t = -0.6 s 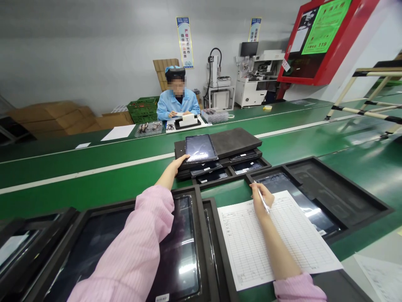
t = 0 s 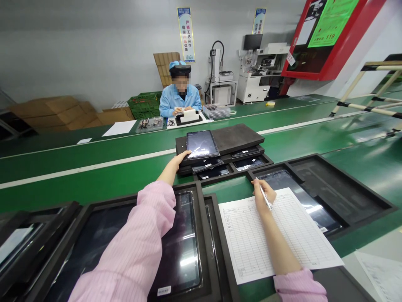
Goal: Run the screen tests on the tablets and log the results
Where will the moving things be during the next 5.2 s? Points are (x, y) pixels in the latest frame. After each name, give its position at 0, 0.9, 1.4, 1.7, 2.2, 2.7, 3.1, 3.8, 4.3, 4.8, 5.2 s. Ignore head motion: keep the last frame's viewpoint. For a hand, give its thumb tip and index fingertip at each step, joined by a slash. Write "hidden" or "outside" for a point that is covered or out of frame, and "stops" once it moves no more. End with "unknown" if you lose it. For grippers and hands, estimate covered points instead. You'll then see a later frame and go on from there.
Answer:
white pen: (265, 197) (260, 233) (254, 229) (251, 229) (252, 228) (252, 229) (253, 229) (254, 228) stops
paper log sheet: (276, 234) (268, 236) stops
left hand: (186, 151)/(186, 157) (262, 289)/(250, 260) (266, 282)/(249, 252) (261, 280)/(249, 252) (258, 278)/(248, 252) (259, 279)/(250, 254) (259, 278)/(249, 253) (259, 280)/(252, 255) stops
right hand: (255, 179)/(252, 184) (233, 221)/(241, 225) (232, 225)/(242, 236) (231, 226)/(242, 236) (232, 226)/(241, 236) (232, 226)/(242, 236) (232, 226)/(243, 236) stops

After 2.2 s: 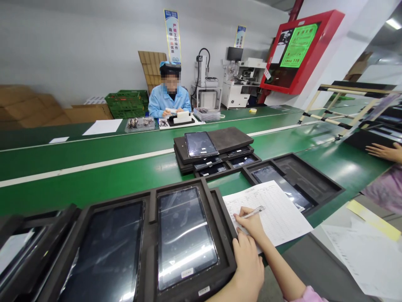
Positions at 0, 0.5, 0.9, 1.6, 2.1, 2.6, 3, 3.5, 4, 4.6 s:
white pen: (251, 213) (252, 213) (252, 213) (253, 213) (255, 213) (255, 212) (255, 213) (255, 212) (266, 210) (263, 208)
right hand: (235, 213)/(243, 221) (235, 213)/(243, 221) (236, 213)/(244, 221) (237, 214)/(245, 221) (238, 212)/(246, 220) (237, 212)/(246, 220) (238, 213)/(246, 220) (238, 214)/(246, 221) (248, 208)/(257, 218) (245, 203)/(256, 214)

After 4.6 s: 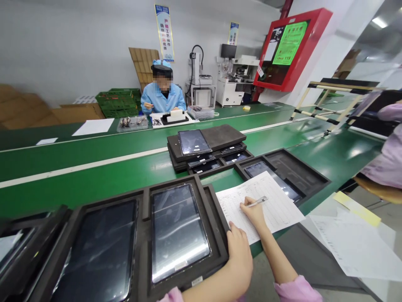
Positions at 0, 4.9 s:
left hand: (246, 251)/(243, 232) (112, 257)/(111, 237)
right hand: (238, 199)/(248, 209) (217, 210)/(208, 197)

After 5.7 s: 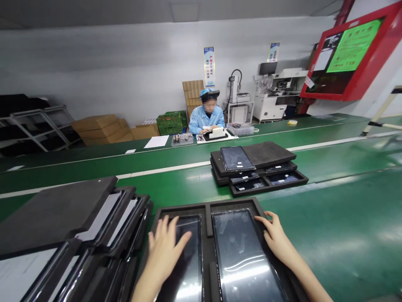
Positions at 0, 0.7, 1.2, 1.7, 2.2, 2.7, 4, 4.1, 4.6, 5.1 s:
right hand: (269, 236)/(256, 219) (274, 246)/(268, 230) (245, 238)/(241, 235) (253, 234)/(244, 233) (251, 215)/(247, 220) (244, 245)/(237, 244) (251, 256)/(240, 258) (256, 247)/(244, 248) (257, 245)/(247, 246) (257, 245)/(247, 247)

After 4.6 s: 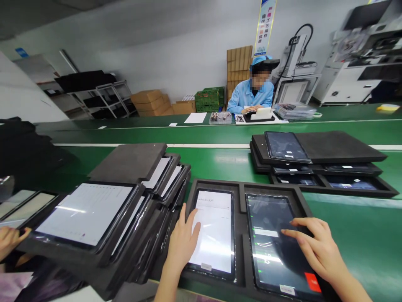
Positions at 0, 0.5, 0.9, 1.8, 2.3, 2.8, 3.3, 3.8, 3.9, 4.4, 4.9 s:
left hand: (194, 223)/(197, 212) (194, 222)/(196, 210) (191, 221)/(190, 205) (189, 218)/(188, 204) (204, 233)/(212, 215) (222, 197)/(235, 190) (219, 197)/(238, 190) (214, 194)/(226, 196) (212, 191)/(222, 195) (212, 189)/(221, 187) (221, 185)/(220, 188)
right hand: (299, 237)/(284, 233) (297, 237)/(283, 234) (290, 239)/(281, 230) (277, 241)/(266, 229) (283, 235)/(269, 223) (274, 201)/(267, 197) (275, 199)/(268, 202) (291, 191)/(275, 197) (288, 191)/(275, 199) (287, 190)/(280, 195) (272, 186)/(280, 191)

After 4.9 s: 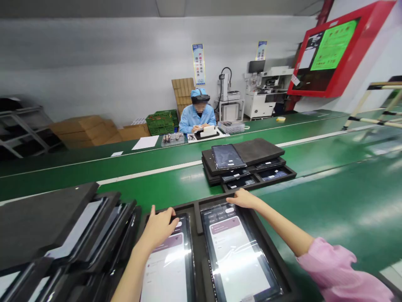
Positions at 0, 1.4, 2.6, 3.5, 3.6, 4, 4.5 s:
left hand: (176, 217)/(176, 220) (170, 223)/(178, 221) (183, 269)/(191, 218) (195, 236)/(190, 222) (194, 234)/(189, 222) (194, 230)/(190, 219) (142, 240)/(161, 225)
right hand: (226, 199)/(234, 201) (239, 227)/(234, 223) (251, 237)/(241, 232) (261, 226)/(251, 223) (262, 226)/(251, 221) (262, 228)/(248, 218) (228, 253)/(216, 250)

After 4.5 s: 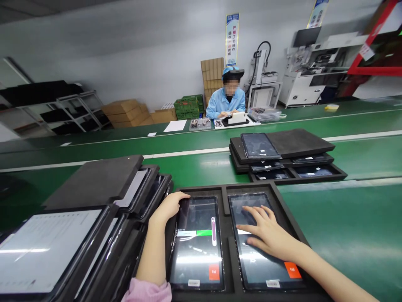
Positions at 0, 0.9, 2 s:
black foam tray holding two tablets: (228, 240) (228, 240) (231, 226)
left hand: (175, 206)/(190, 197) (214, 206)/(219, 207) unknown
right hand: (252, 235)/(240, 229) (285, 214)/(272, 202) (302, 252)/(291, 239)

